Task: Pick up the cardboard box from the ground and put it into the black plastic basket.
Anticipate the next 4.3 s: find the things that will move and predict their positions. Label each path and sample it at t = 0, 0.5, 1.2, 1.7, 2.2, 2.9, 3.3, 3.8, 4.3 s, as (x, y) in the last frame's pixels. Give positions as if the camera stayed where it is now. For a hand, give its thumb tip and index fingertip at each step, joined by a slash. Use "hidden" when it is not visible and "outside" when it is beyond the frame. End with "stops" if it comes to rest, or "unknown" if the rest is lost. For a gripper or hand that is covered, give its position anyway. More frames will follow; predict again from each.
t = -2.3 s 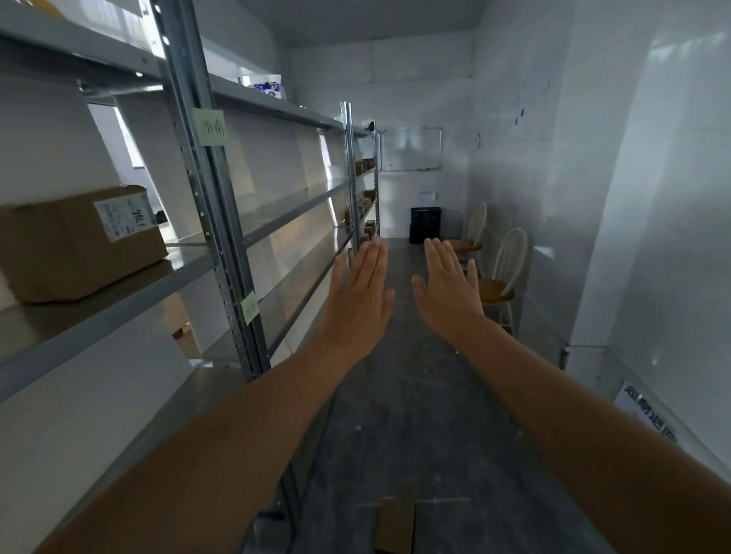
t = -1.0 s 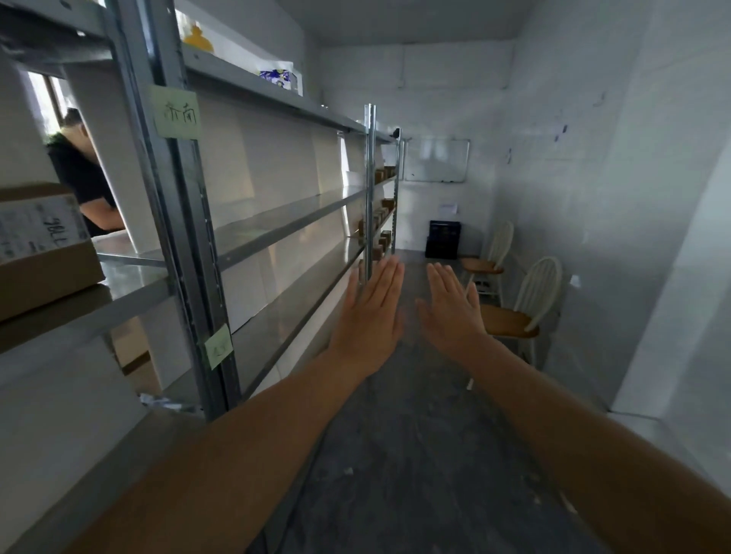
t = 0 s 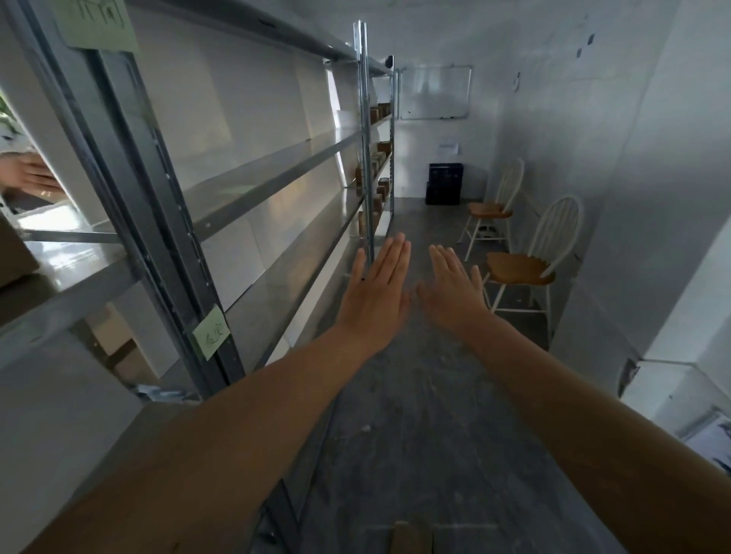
flat brown cardboard box with white 7786 label: (411, 541) (411, 541) (411, 541) (411, 541) outside (419, 455) (408, 332) (393, 251) (311, 272)
left hand: (412, 286)/(403, 243) (434, 285)/(424, 255) (398, 399)/(387, 375) outside/(369, 546) outside (389, 445)/(389, 445) (372, 318)/(375, 317) (343, 235)/(343, 247) (281, 311)/(181, 245)
right hand: (417, 281)/(435, 242) (441, 280)/(447, 253) (413, 377)/(415, 359) (429, 524)/(431, 509) (414, 535)/(415, 528) (442, 437)/(443, 442) (443, 300)/(441, 319) (436, 232)/(437, 238) (374, 233)/(367, 233)

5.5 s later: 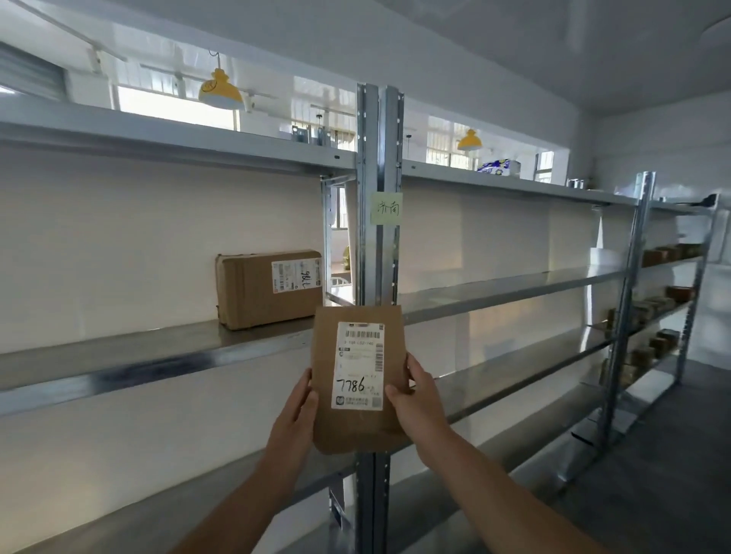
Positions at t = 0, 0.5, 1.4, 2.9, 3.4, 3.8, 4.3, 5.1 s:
flat brown cardboard box with white 7786 label: (360, 377) (205, 415) hidden hidden hidden hidden hidden hidden
left hand: (315, 387)/(311, 365) (134, 448)/(144, 415) unknown
right hand: (385, 382)/(399, 349) (240, 405)/(250, 360) unknown

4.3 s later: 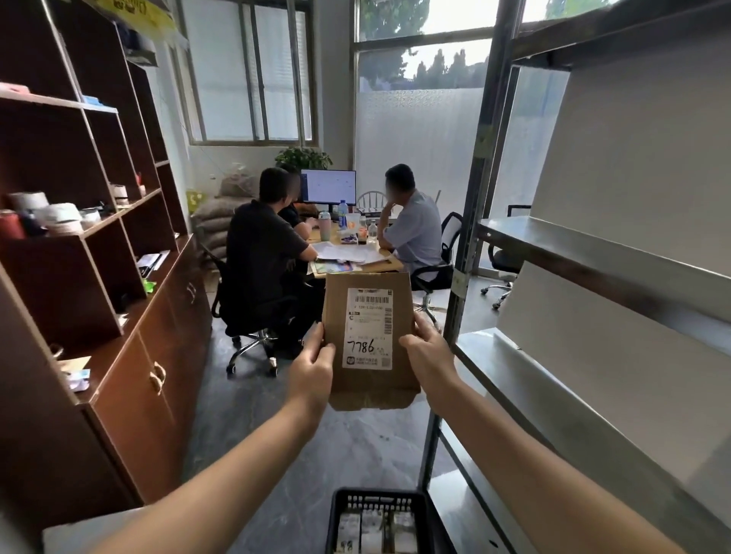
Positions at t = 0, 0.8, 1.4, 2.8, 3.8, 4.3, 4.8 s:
flat brown cardboard box with white 7786 label: (369, 339) (397, 323) (384, 377) outside outside outside outside
left hand: (327, 343)/(320, 322) (371, 324)/(360, 310) (359, 379)/(351, 371) outside outside outside outside
right hand: (406, 343)/(404, 310) (425, 324)/(416, 303) (408, 383)/(398, 366) outside outside outside outside

